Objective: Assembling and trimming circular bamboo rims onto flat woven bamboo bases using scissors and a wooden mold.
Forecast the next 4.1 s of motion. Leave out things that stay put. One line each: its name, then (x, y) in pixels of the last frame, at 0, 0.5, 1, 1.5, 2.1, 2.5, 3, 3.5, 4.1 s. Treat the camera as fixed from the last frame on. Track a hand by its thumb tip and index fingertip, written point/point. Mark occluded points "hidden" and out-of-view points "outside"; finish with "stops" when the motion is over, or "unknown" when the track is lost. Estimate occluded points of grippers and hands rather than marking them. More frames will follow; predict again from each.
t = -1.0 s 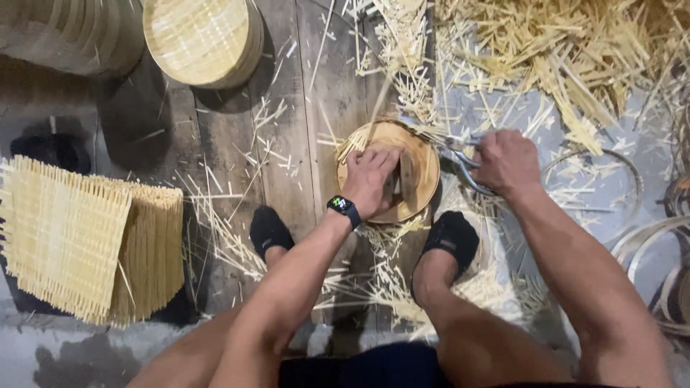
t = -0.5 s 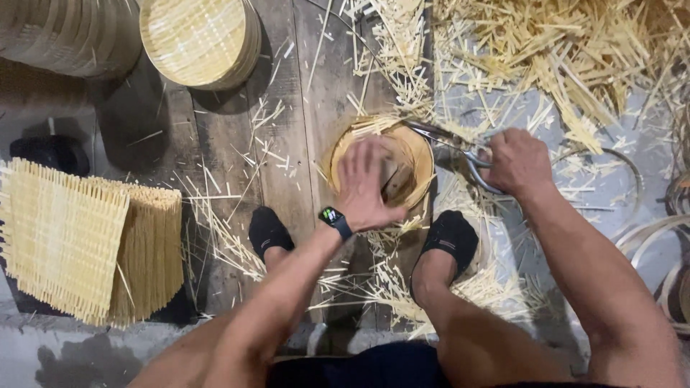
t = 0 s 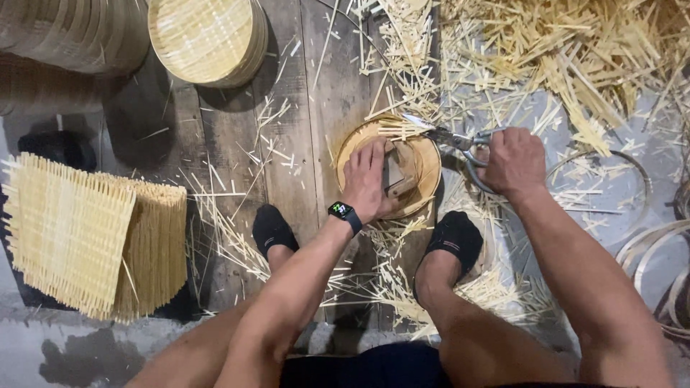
large metal scissors: (461, 143) (460, 143) (445, 144) (442, 142) (468, 137) (535, 203) (536, 136) (530, 134) (530, 134)
round wooden mold with handle: (390, 169) (392, 171) (387, 170) (385, 170) (387, 172) (395, 176) (401, 179) stops
round woven bamboo tray with rim: (388, 168) (391, 171) (387, 169) (385, 170) (387, 172) (395, 176) (397, 180) (401, 179) (404, 179)
left hand: (395, 203)/(381, 137) (380, 203)/(397, 142) (401, 197)/(385, 138) (419, 184)/(389, 135) (410, 208)/(410, 147) (398, 170)/(356, 137) (399, 136)/(393, 128) (412, 132)/(409, 127) (364, 161)/(357, 159)
right hand: (472, 155)/(499, 146) (464, 160)/(495, 144) (456, 160)/(486, 139) (457, 158)/(481, 138) (475, 154)/(495, 146) (522, 216)/(534, 220) (518, 169)/(552, 161) (447, 164)/(450, 168) (450, 190)/(450, 189)

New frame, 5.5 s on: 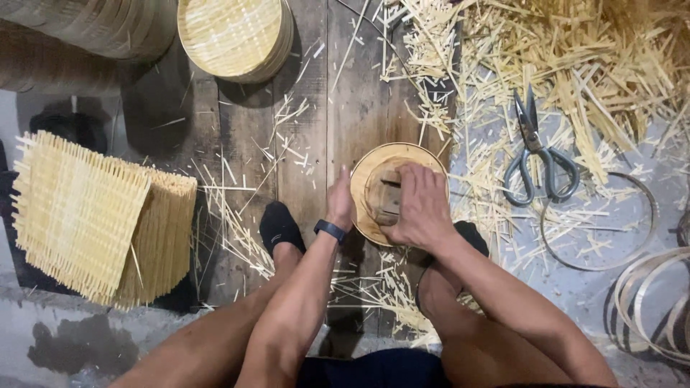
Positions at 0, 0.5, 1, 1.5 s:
round wooden mold with handle: (397, 194) (397, 193) (428, 183) (532, 175)
round woven bamboo tray with rim: (399, 194) (399, 193) (380, 194) (383, 167)
left hand: (339, 165)/(357, 165) (346, 165)/(357, 174) (341, 180)/(341, 179) (350, 203)/(342, 200)
right hand: (381, 226)/(404, 166) (381, 222)/(393, 168) (419, 213)/(455, 151) (527, 195)/(576, 162)

